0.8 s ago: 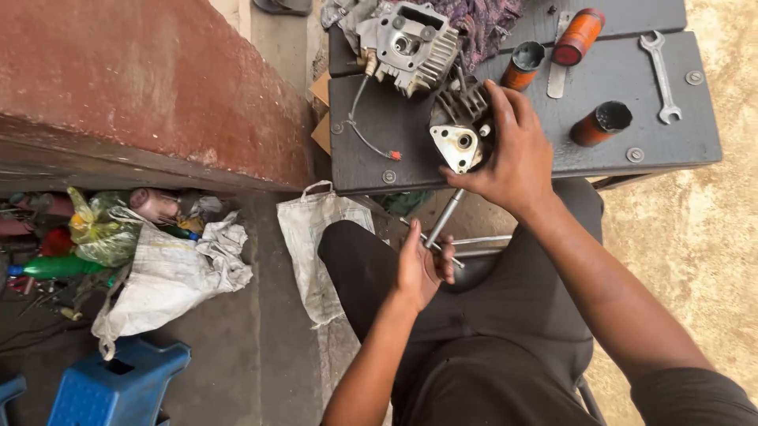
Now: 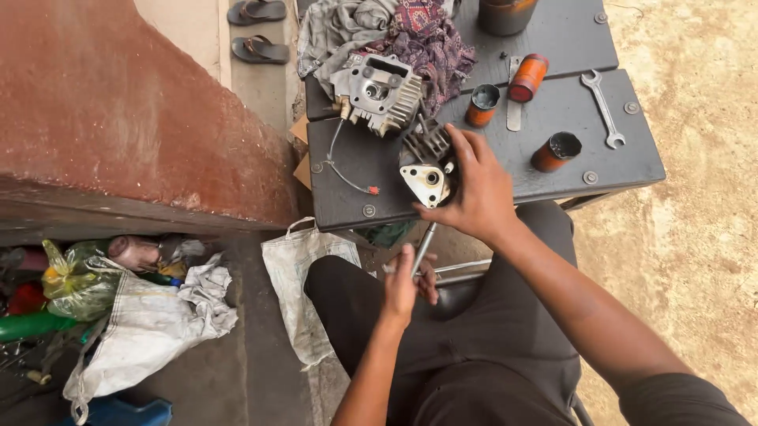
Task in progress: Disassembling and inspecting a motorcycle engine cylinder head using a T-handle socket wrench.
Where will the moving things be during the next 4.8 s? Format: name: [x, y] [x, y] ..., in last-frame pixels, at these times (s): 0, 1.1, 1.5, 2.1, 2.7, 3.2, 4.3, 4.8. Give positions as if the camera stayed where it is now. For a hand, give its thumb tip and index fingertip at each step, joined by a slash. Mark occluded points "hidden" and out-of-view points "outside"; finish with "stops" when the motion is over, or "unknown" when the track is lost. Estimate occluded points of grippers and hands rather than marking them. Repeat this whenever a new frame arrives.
left hand: [405, 250]/[430, 258] [425, 290]/[405, 254] [426, 290]/[401, 256] [419, 285]/[401, 252] [425, 287]/[407, 256] [437, 296]/[419, 259] [421, 286]/[404, 252] [436, 292]/[423, 255]

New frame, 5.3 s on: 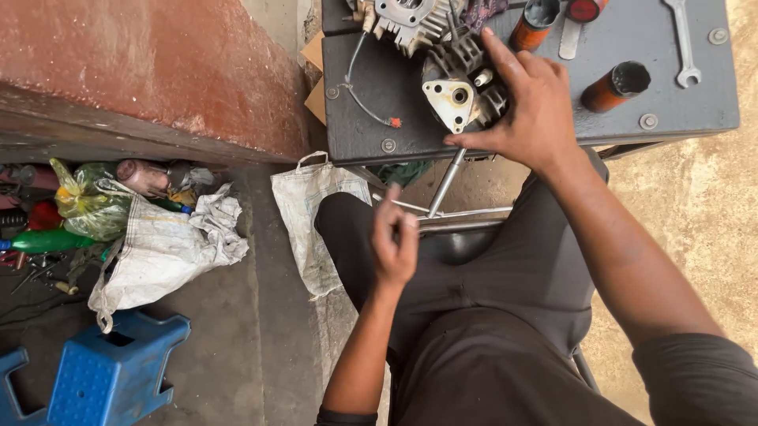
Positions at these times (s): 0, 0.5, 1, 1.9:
left hand: [435, 227]/[427, 199] [452, 245]/[439, 202] [449, 248]/[449, 217] [448, 239]/[444, 201]

